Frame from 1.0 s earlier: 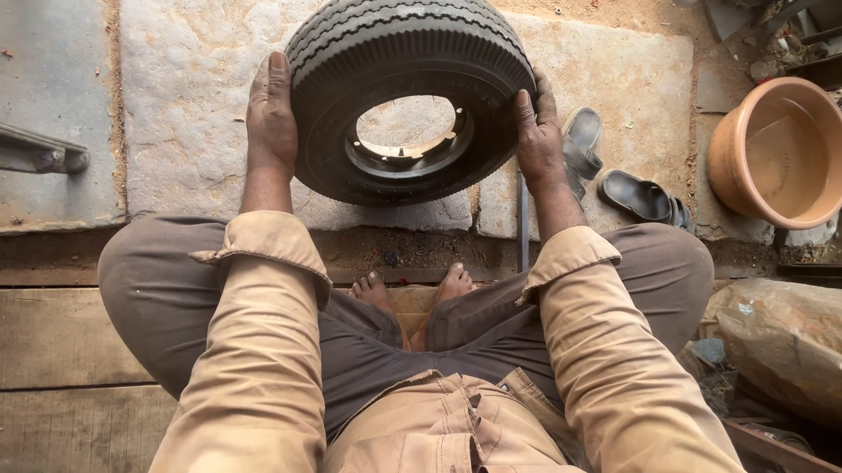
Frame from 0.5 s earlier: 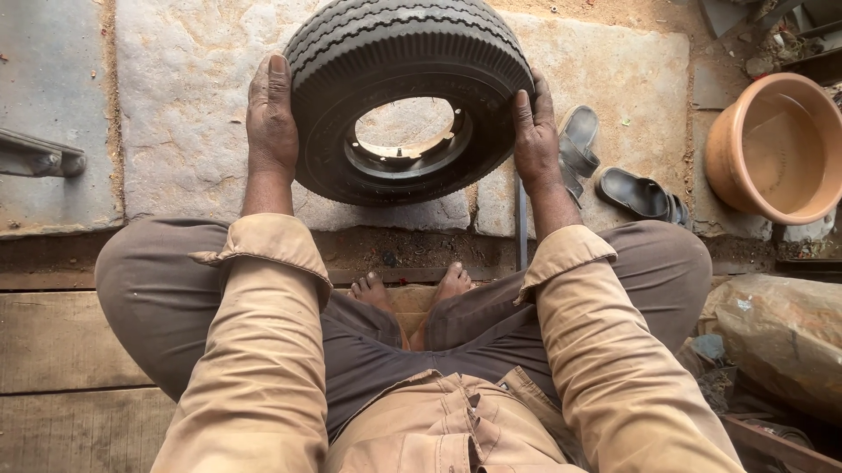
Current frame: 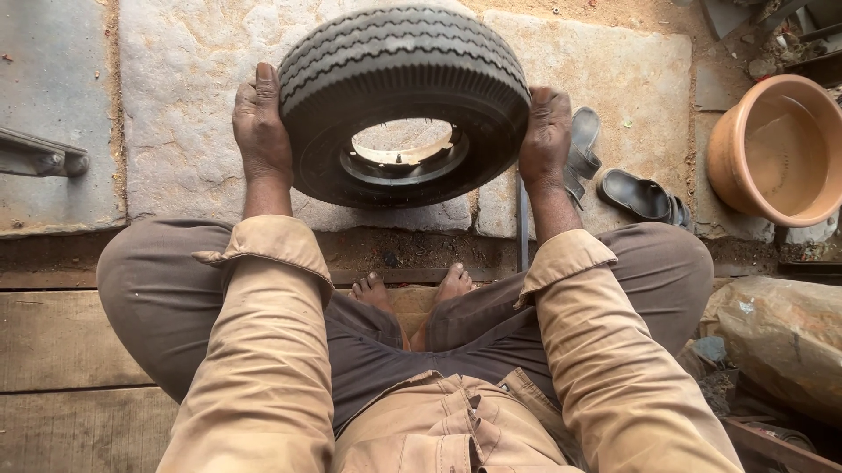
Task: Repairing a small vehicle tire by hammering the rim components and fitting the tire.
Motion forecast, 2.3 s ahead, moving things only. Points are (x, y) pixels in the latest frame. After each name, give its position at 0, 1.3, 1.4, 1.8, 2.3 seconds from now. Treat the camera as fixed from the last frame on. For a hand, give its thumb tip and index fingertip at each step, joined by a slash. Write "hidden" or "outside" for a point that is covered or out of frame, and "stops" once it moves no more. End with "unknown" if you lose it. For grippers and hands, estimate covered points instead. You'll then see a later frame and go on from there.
small black tire with metal rim: (404, 105) (417, 143) (415, 151) (412, 162) (405, 170)
left hand: (259, 70)/(280, 78) (336, 76)/(324, 86) (333, 82)/(321, 88) (333, 89)/(325, 98) (285, 70)/(267, 49)
right hand: (542, 92)/(528, 92) (537, 120)/(538, 90) (537, 117)/(532, 102) (524, 114)/(512, 114) (539, 105)/(537, 95)

